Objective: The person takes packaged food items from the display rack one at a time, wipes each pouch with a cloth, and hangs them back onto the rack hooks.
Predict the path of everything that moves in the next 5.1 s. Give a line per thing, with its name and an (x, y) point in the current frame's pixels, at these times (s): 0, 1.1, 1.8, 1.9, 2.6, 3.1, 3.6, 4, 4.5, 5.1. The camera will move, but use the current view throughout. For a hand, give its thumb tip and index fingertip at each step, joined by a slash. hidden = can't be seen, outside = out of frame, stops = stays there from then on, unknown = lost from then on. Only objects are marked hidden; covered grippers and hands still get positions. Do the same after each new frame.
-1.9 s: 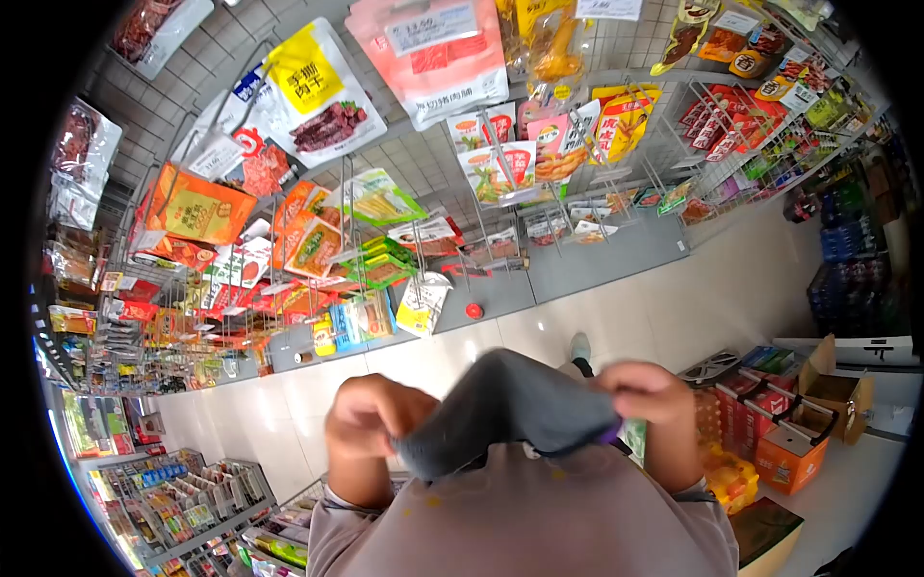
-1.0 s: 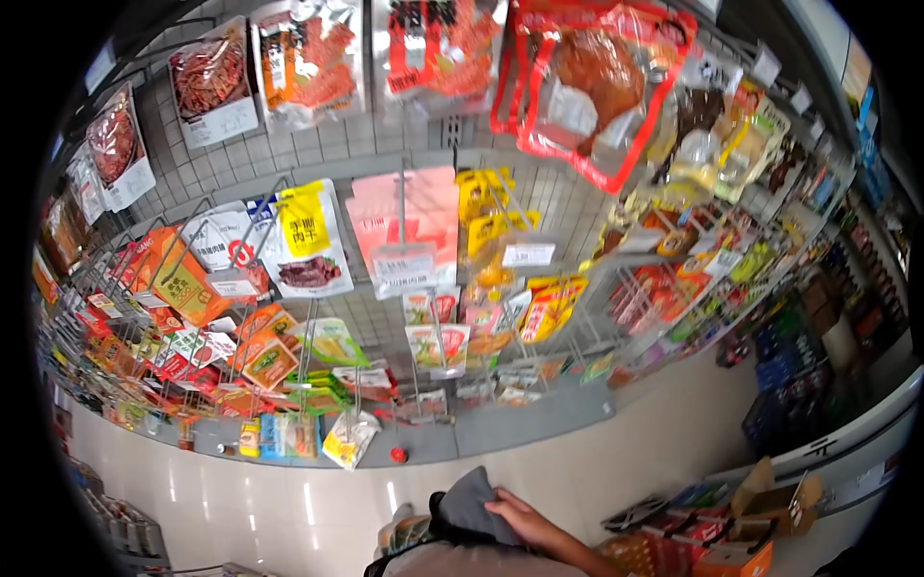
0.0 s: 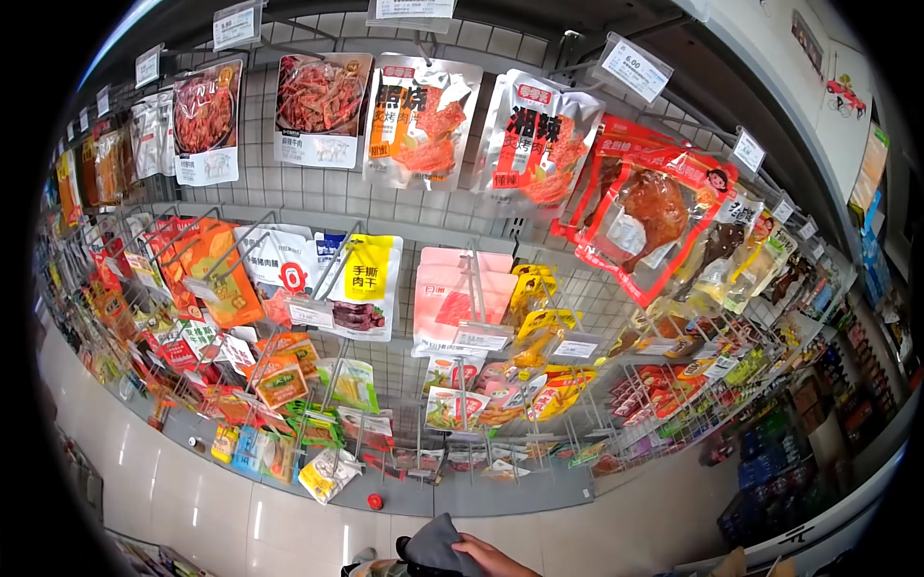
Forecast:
gray cleaning cloth: (436, 545) (541, 549) (578, 576) (579, 576) (559, 568) (593, 567) (583, 572) outside outside outside
yellow-topped chicken leg pouch: (539, 339) (539, 339) (539, 334) (542, 325) (592, 402) (584, 516) (550, 535) (525, 547) outside (252, 566)
left hand: (384, 553)/(380, 558) (429, 485)/(424, 481) (532, 371)/(503, 341) (531, 368)/(509, 348) (573, 427)/(562, 418) (566, 546)/(561, 544) (553, 560)/(550, 561) (512, 573)/(513, 574) outside (241, 563)/(267, 556)
right hand: (458, 546)/(447, 541) (551, 535)/(567, 537) (605, 542)/(583, 555) (602, 542)/(580, 558) (587, 537)/(565, 555) (574, 542)/(565, 544) (555, 557)/(546, 561) (532, 573)/outside outside outside

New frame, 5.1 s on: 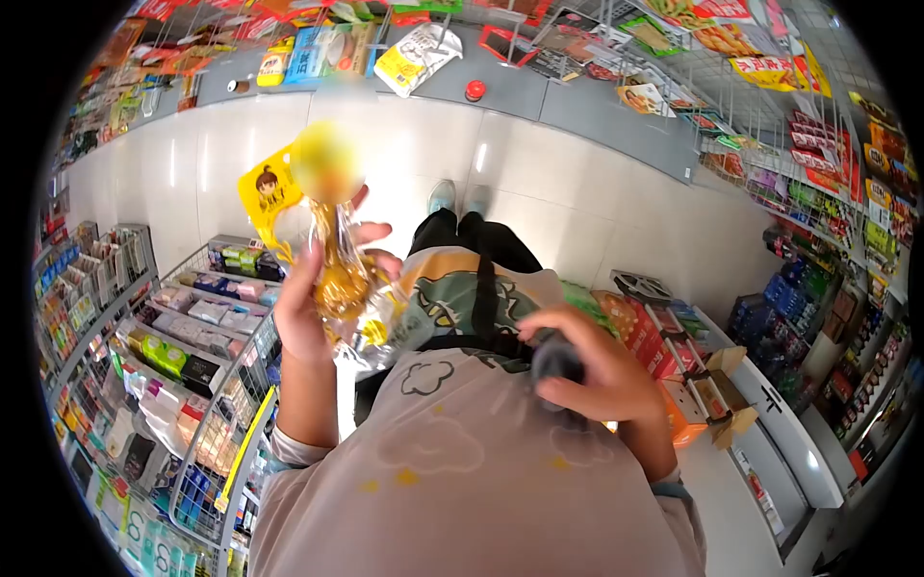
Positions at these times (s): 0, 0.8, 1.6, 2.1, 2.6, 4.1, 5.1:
gray cleaning cloth: (557, 369) (476, 348) (397, 345) (428, 348) (405, 373) (500, 408) (507, 426)
yellow-topped chicken leg pouch: (326, 248) (457, 267) (463, 267) (411, 280) (443, 254) (464, 308) (464, 312)
left hand: (298, 246)/(356, 196) (390, 251)/(469, 233) (361, 260)/(465, 271) (370, 286)/(432, 265) (371, 254)/(462, 247) (442, 327)/(493, 279) (466, 375)/(523, 291)
right hand: (533, 389)/(524, 329) (472, 366)/(533, 307) (448, 350)/(427, 305) (473, 367)/(440, 333) (442, 391)/(421, 355) (513, 416)/(522, 396) (492, 404)/(489, 386)

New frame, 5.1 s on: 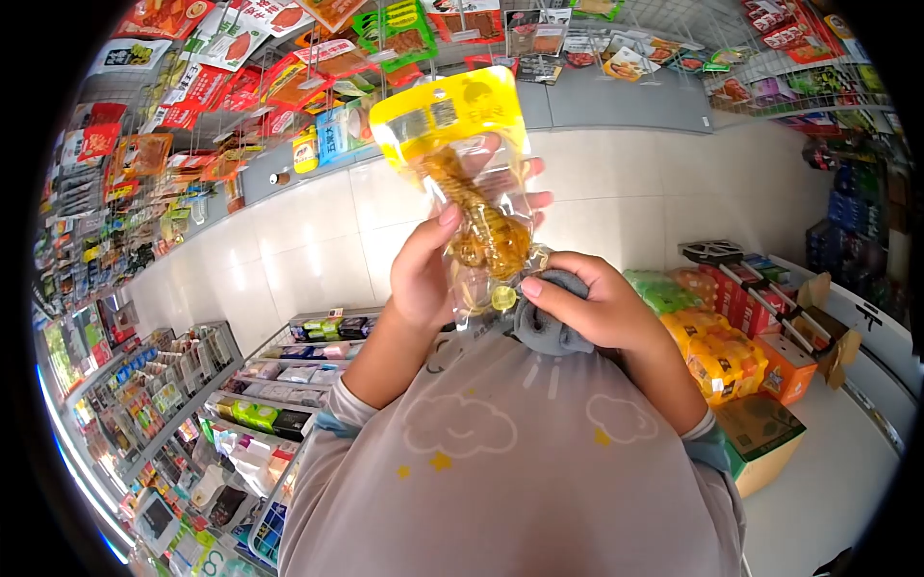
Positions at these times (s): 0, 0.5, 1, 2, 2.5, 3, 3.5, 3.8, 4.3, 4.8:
gray cleaning cloth: (553, 316) (598, 236) (486, 248) (561, 156) (509, 215) (543, 281) (542, 230) (560, 204) (563, 212) (575, 207)
yellow-topped chicken leg pouch: (469, 199) (460, 199) (485, 183) (520, 236) (486, 180) (443, 146) (511, 50) (556, 33) (547, 36) (581, 49)
left hand: (452, 196)/(488, 142) (382, 185)/(478, 142) (406, 190)/(518, 156) (544, 285)/(558, 210) (487, 263)/(508, 177) (429, 138)/(458, 122) (485, 64)/(472, 48) (535, 50)/(552, 47) (546, 55)/(565, 67) (563, 45)/(594, 78)
right hand: (525, 286)/(524, 280) (565, 278)/(587, 203) (494, 292)/(492, 238) (569, 180)/(580, 132) (540, 257)/(518, 233) (556, 250)/(527, 212) (538, 162)/(519, 145) (571, 131)/(541, 113) (570, 142)/(540, 123) (592, 132)/(561, 120)

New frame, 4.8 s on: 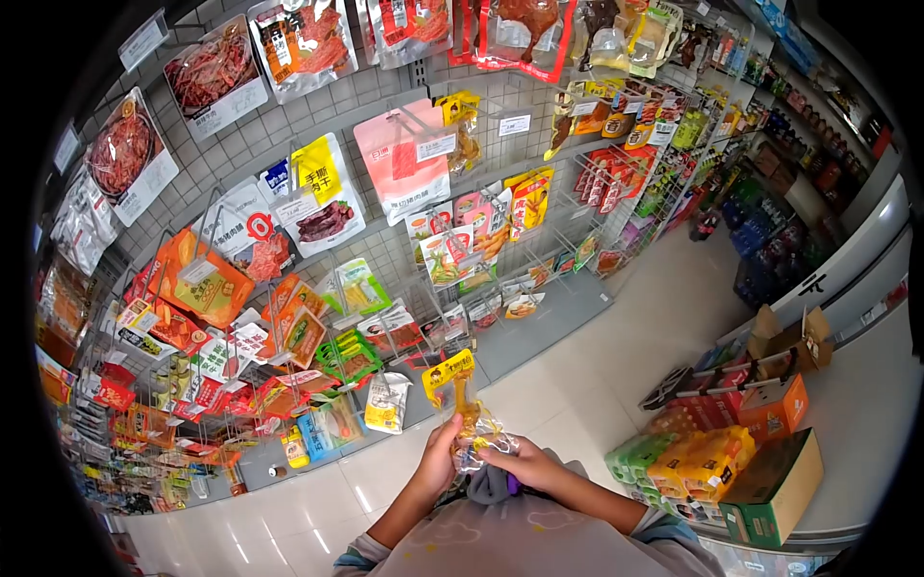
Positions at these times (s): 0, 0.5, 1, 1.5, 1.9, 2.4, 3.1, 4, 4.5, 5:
gray cleaning cloth: (489, 485) (479, 476) (492, 392) (547, 286) (551, 276) (553, 284) (557, 280) (537, 288) (482, 395) (495, 455)
yellow-topped chicken leg pouch: (463, 410) (460, 403) (445, 313) (472, 203) (481, 193) (488, 188) (486, 179) (468, 141) stops
left hand: (454, 416)/(477, 416) (443, 406)/(470, 403) (459, 339)/(458, 338) (502, 216)/(481, 204) (507, 205)/(486, 200) (514, 205)/(491, 193) (514, 194)/(491, 186) (548, 283)/(522, 274) (489, 404)/(471, 391) (504, 474)/(499, 454)
right hand: (482, 452)/(469, 448) (472, 443)/(458, 439) (484, 363)/(473, 365) (538, 265)/(531, 276) (544, 257)/(539, 270) (542, 266)/(538, 280) (548, 262)/(546, 275) (532, 278)/(524, 281) (498, 393)/(473, 374) (517, 452)/(492, 459)

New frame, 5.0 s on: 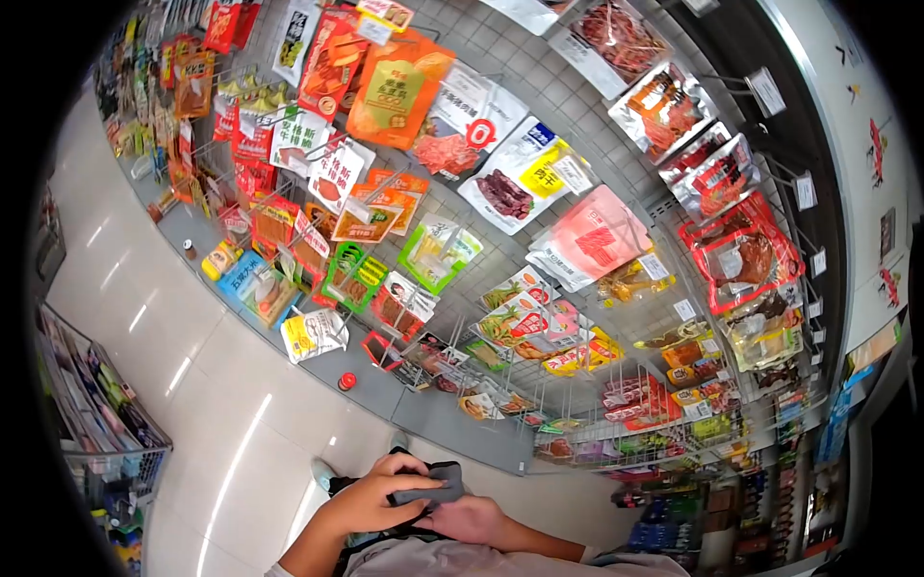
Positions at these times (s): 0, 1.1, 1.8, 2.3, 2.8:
gray cleaning cloth: (430, 486) (376, 546) (369, 553) (367, 559) (378, 543)
left hand: (423, 509)/(442, 490) (319, 536)/(312, 529) (360, 530)/(338, 529) (340, 534)/(338, 537) (346, 520)/(339, 524)
right hand: (447, 502)/(417, 485) (375, 528)/(353, 525) (357, 538)/(348, 525) (354, 535)/(350, 537) (362, 522)/(361, 524)

